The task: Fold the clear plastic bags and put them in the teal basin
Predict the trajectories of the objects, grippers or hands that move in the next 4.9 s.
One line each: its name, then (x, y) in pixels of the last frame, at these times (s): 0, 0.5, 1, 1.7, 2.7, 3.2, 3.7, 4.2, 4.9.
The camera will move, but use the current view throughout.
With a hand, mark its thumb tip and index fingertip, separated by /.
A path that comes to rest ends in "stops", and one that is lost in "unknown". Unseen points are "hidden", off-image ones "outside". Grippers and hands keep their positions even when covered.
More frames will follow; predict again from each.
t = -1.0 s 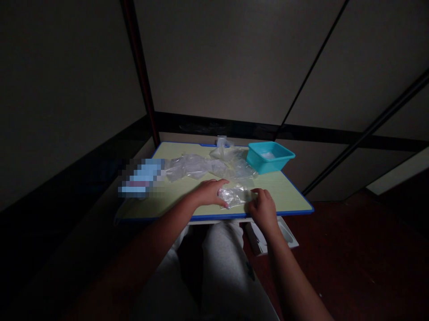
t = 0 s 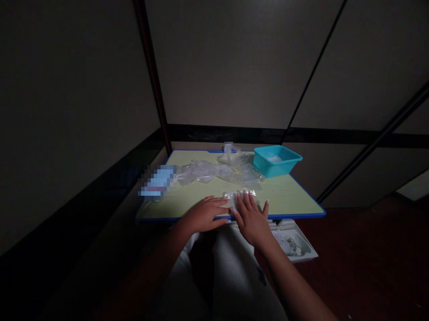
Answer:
clear plastic bag: (236, 202) (233, 201) (236, 198) (240, 201) (232, 201) (229, 203) (226, 202) (232, 201) (243, 201)
left hand: (227, 223)/(233, 213) (227, 225)/(233, 211) (227, 225)/(231, 212) (223, 194)/(220, 187) (219, 190)/(215, 187) (222, 200)/(216, 204) (220, 197)/(219, 203) (234, 193)/(233, 199) (243, 198)/(240, 205)
right hand: (234, 212)/(237, 196) (240, 204)/(239, 190) (231, 206)/(228, 192) (243, 206)/(246, 187) (221, 227)/(229, 198) (217, 227)/(225, 199) (216, 217)/(226, 192) (220, 223)/(227, 195) (235, 230)/(241, 198)

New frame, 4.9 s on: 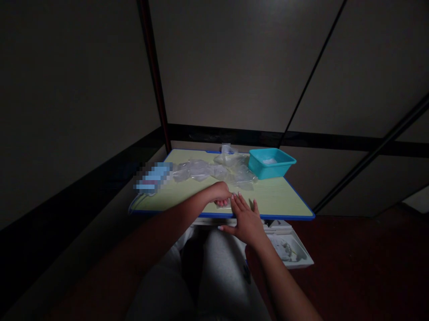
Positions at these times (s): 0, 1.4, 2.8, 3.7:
clear plastic bag: (233, 200) (216, 204) (252, 166) (273, 141)
left hand: (233, 196)/(229, 203) (216, 225)/(224, 210) (247, 171)/(249, 169) (236, 165)/(237, 172)
right hand: (222, 226)/(231, 197) (216, 208)/(213, 189) (255, 169)/(250, 175) (276, 140)/(278, 145)

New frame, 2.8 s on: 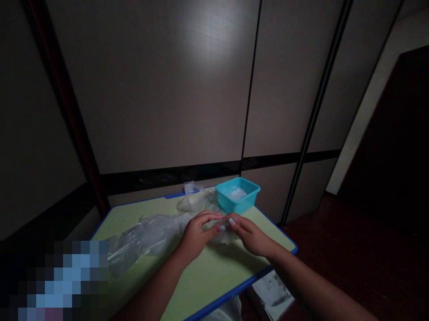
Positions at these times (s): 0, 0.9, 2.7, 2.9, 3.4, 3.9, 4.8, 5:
clear plastic bag: (226, 224) (238, 178) (238, 195) stops
clear plastic bag: hidden hidden hidden hidden hidden (154, 236) (156, 245) (172, 267)
left hand: (221, 225)/(222, 220) (205, 217)/(209, 223) (215, 239)/(215, 238) (216, 244)/(216, 236) (178, 233)/(176, 226) (159, 244)/(161, 231) (147, 252)/(152, 244) (160, 260)/(167, 253)
right hand: (230, 223)/(225, 229) (239, 173)/(241, 177) (233, 186)/(235, 187) (234, 188)/(235, 190) unknown

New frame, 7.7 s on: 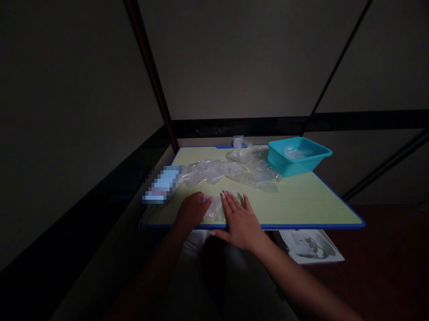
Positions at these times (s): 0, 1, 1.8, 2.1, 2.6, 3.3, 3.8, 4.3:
clear plastic bag: (217, 209) (234, 207) (232, 209) (241, 216) (289, 170) (295, 150) (290, 154) (293, 157)
left hand: (210, 198)/(206, 207) (230, 186)/(230, 206) (221, 215)/(229, 198) (240, 233)/(246, 203) (281, 169)/(278, 177) (261, 165)/(261, 171) stops
right hand: (212, 232)/(222, 196) (230, 230)/(241, 189) (226, 235)/(222, 212) (244, 227)/(232, 216) (298, 158)/(299, 162) (294, 147)/(288, 147) (282, 149)/(279, 147) (288, 158)/(283, 159)

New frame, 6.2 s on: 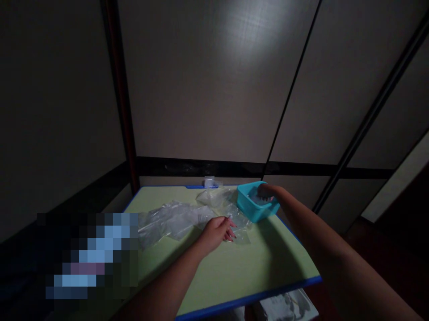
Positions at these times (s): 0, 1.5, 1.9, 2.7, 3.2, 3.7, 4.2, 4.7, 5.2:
small clear plastic bag: hidden (183, 224) (188, 227) (179, 297) (213, 290) (297, 213) (280, 191) (249, 212) (257, 209)
teal plastic basin: (259, 202) (259, 202) (259, 202) (259, 202) (259, 202) (259, 202) (258, 207) (254, 212) (258, 210)
left hand: (233, 216)/(235, 228) (187, 235)/(183, 224) (185, 231)/(189, 226) outside/(177, 291) (197, 283)/(191, 301) (258, 224)/(258, 201) (256, 221)/(253, 215) (233, 212)/(234, 202) (218, 209)/(218, 204)

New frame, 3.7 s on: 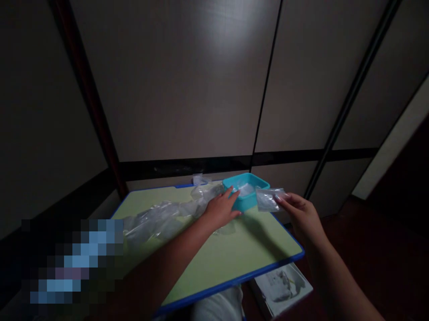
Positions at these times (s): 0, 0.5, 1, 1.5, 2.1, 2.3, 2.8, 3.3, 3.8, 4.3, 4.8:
small clear plastic bag: (269, 199) (256, 180) (232, 204) (239, 200) (233, 202) stops
small clear plastic pouch: hidden hidden hidden hidden (156, 242) (162, 251) (172, 273) (167, 285) (169, 258) (164, 282) (164, 274)
teal plastic basin: (245, 192) (241, 198) (237, 203) (240, 201) stops
left hand: (240, 214)/(239, 192) (238, 211)/(235, 206) (215, 205)/(217, 195) (198, 204)/(200, 200) (164, 263)/(166, 245) (162, 271)/(164, 243) (161, 269)/(166, 246) (161, 269)/(169, 253) (162, 244)/(167, 252) (153, 245)/(164, 257) (163, 265)/(165, 265)
right hand: (276, 199)/(276, 201) (261, 178)/(262, 181) (226, 197)/(227, 198) (226, 200)/(226, 203) (166, 264)/(161, 241) (168, 293)/(163, 255) (185, 306)/(168, 289) (172, 316)/(162, 290) (171, 259)/(178, 260) (172, 287)/(180, 277) (172, 273)/(175, 259)

